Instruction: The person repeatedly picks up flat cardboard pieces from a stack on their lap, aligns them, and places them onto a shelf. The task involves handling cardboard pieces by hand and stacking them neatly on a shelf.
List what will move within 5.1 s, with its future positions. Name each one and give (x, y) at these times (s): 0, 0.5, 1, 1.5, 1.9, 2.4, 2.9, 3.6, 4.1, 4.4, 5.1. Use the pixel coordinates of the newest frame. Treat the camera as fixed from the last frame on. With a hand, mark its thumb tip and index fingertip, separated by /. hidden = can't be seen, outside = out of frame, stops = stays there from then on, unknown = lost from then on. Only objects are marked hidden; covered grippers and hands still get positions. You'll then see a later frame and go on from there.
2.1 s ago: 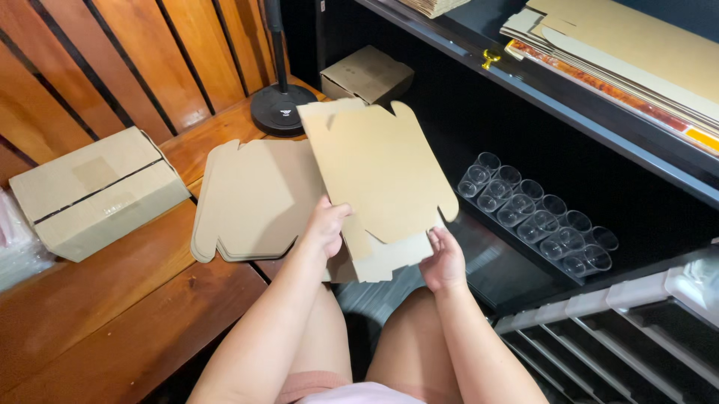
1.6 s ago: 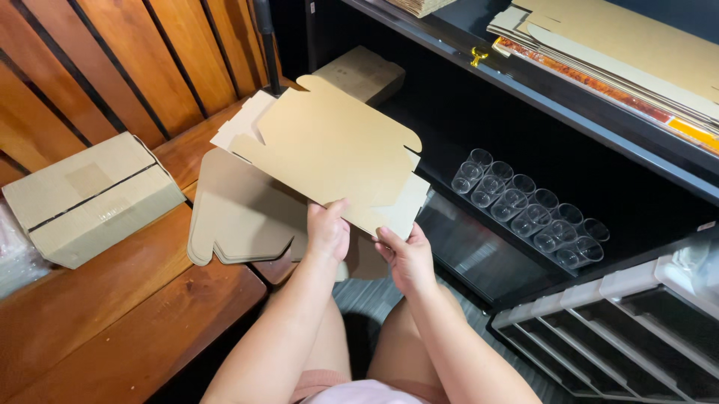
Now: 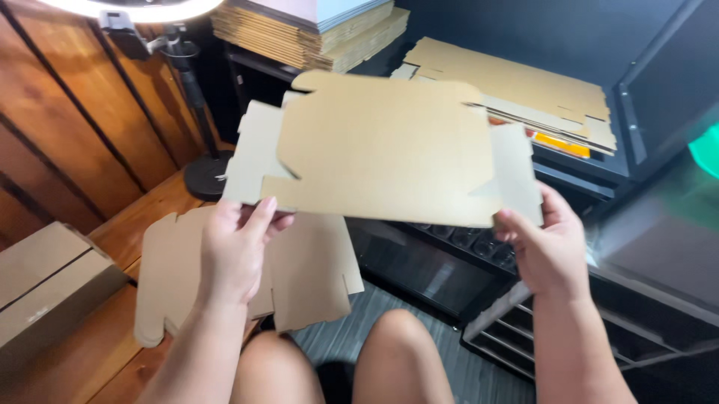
flat die-cut cardboard box blank: (382, 151) (487, 72) (493, 70) (491, 84) (491, 86) (494, 88) (485, 84) stops
flat die-cut cardboard box blank: (275, 264) (275, 264) (275, 264) (275, 264) (275, 264) (275, 264) (275, 264) (275, 264) (275, 264) (275, 264) (206, 255)
left hand: (270, 198)/(267, 188) (396, 80)/(396, 83) (410, 69)/(398, 66) (413, 79)/(398, 77) (416, 82)/(402, 85) (400, 82)/(361, 76) (319, 199)/(292, 178) (189, 302)/(175, 294) (193, 303)/(175, 295) (193, 303)/(176, 294) (203, 302)/(172, 292)
right hand: (500, 211)/(521, 181) (605, 124)/(633, 94) (598, 116)/(602, 105) (596, 121)/(597, 112) (593, 126)/(597, 120) (592, 124)/(622, 115) (422, 209)/(428, 189) (356, 263)/(357, 270) (345, 271)/(356, 279) (343, 273)/(355, 280) (350, 271)/(358, 271)

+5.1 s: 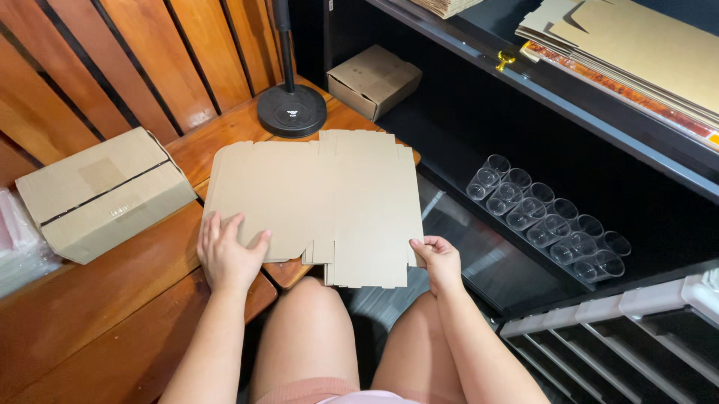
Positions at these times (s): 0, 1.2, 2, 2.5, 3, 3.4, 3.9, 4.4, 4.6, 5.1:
flat die-cut cardboard box blank: (320, 204) (344, 201) (310, 200) (306, 204) (315, 200) (338, 203) (372, 184) (348, 138) (348, 140) (352, 145)
left hand: (267, 234)/(241, 217) (282, 241)/(266, 219) (248, 222)/(250, 203) (277, 236)/(273, 217) (283, 234)/(273, 213) (295, 195)/(284, 182) (318, 166)/(309, 161) (319, 162)/(308, 166) (322, 167)/(312, 169) (282, 168)/(233, 158)
right hand: (413, 239)/(420, 240) (467, 221)/(463, 217) (368, 208)/(372, 202) (356, 216)/(369, 207) (359, 222)/(364, 204) (392, 225)/(393, 203) (491, 216)/(432, 209) (421, 215)/(441, 209) (397, 213)/(413, 190) (409, 212)/(427, 180)

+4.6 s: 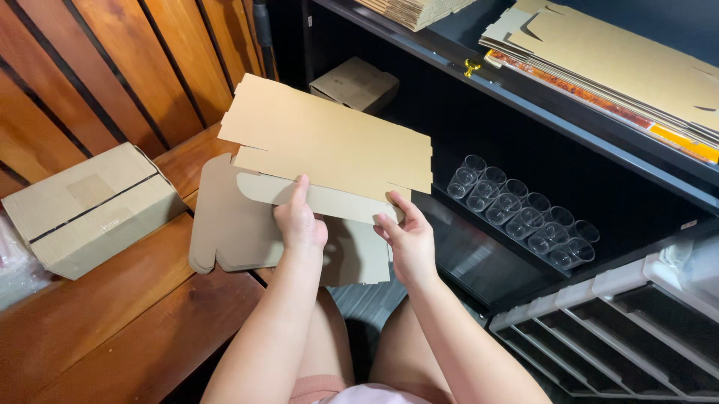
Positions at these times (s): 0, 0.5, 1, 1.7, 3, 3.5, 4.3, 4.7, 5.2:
flat die-cut cardboard box blank: (328, 148) (332, 152) (428, 111) outside (696, 47) (699, 49) (520, 63) stops
left hand: (305, 175)/(296, 178) (267, 177)/(219, 170) (323, 173)/(306, 136) (526, 48)/(527, 8) (543, 50)/(526, 23) (545, 51)/(526, 34) (435, 123)/(425, 102) (269, 219)/(257, 207) (230, 254)/(214, 242)
right hand: (379, 215)/(393, 193) (390, 213)/(406, 183) (488, 197)/(511, 155) outside (702, 112)/outside (700, 116)/outside (569, 152)/(582, 136) (423, 223)/(427, 216) (401, 235)/(405, 243)

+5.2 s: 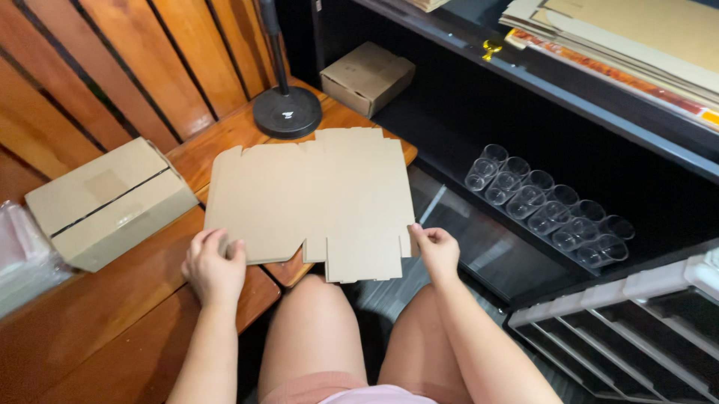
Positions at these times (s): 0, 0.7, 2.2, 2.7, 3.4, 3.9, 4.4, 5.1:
flat die-cut cardboard box blank: (315, 202) (315, 202) (313, 207) (316, 205) (339, 200) (373, 182) (378, 198) (376, 186)
left hand: (241, 244)/(225, 233) (251, 245)/(226, 233) (225, 229)/(207, 236) (222, 227)/(211, 233) (291, 188)/(309, 180) (341, 207)/(336, 203) (342, 203)/(327, 202) (362, 199)/(346, 190)
right hand: (414, 226)/(419, 234) (405, 232)/(416, 243) (411, 233)/(423, 236) (414, 231)/(423, 231) (416, 233)/(423, 223) (417, 233)/(423, 223) (417, 232)/(422, 228) (434, 230)/(430, 224)

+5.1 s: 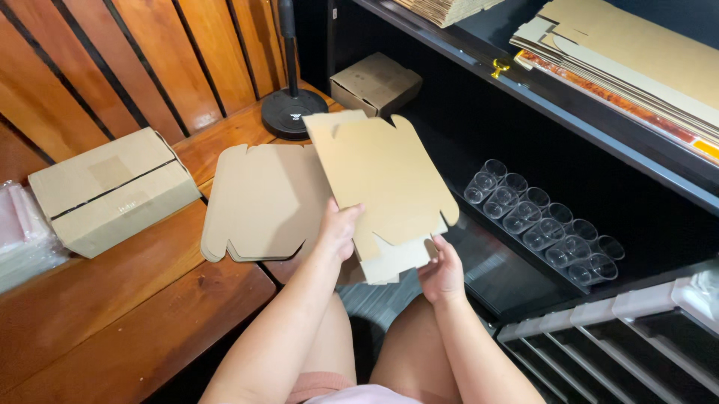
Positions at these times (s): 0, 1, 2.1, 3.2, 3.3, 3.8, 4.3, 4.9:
flat die-cut cardboard box blank: (380, 191) (350, 163) (505, 111) (687, 38) (685, 40) (668, 63) (671, 63) (625, 56)
left hand: (365, 203)/(350, 193) (328, 173)/(306, 166) (383, 138)/(385, 131) (564, 27)/(543, 19) (561, 31)/(546, 22) (560, 40)/(537, 37) (561, 46)/(510, 36) (422, 140)/(386, 107)
right hand: (434, 237)/(430, 232) (408, 230)/(421, 227) (649, 207)/(663, 191) outside outside outside outside (548, 182)/(556, 168)

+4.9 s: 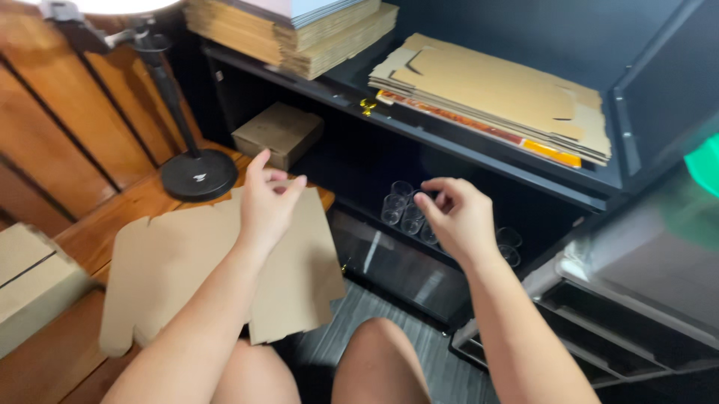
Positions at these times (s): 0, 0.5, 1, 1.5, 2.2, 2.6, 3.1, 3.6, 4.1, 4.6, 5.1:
flat die-cut cardboard box blank: (213, 264) (213, 264) (213, 264) (213, 264) (213, 264) (177, 272) (184, 271) (202, 268) (193, 264) (147, 272) (173, 268)
left hand: (305, 180)/(266, 156) (166, 300)/(155, 290) (171, 311)/(151, 299) (171, 310)/(152, 299) (173, 311)/(152, 299) (177, 313)/(152, 301) (180, 313)/(150, 298) (186, 314)/(166, 296) (190, 313)/(170, 294) (174, 309)/(167, 291) (167, 321)/(187, 298)
right hand: (421, 197)/(424, 184) (339, 271)/(345, 263) (331, 276)/(341, 284) (327, 277)/(339, 287) (327, 277)/(337, 283) (330, 275)/(340, 271) (347, 267)/(354, 264) (367, 266)/(372, 265) (371, 245)/(366, 235) (281, 246)/(258, 245) (275, 273)/(286, 260)

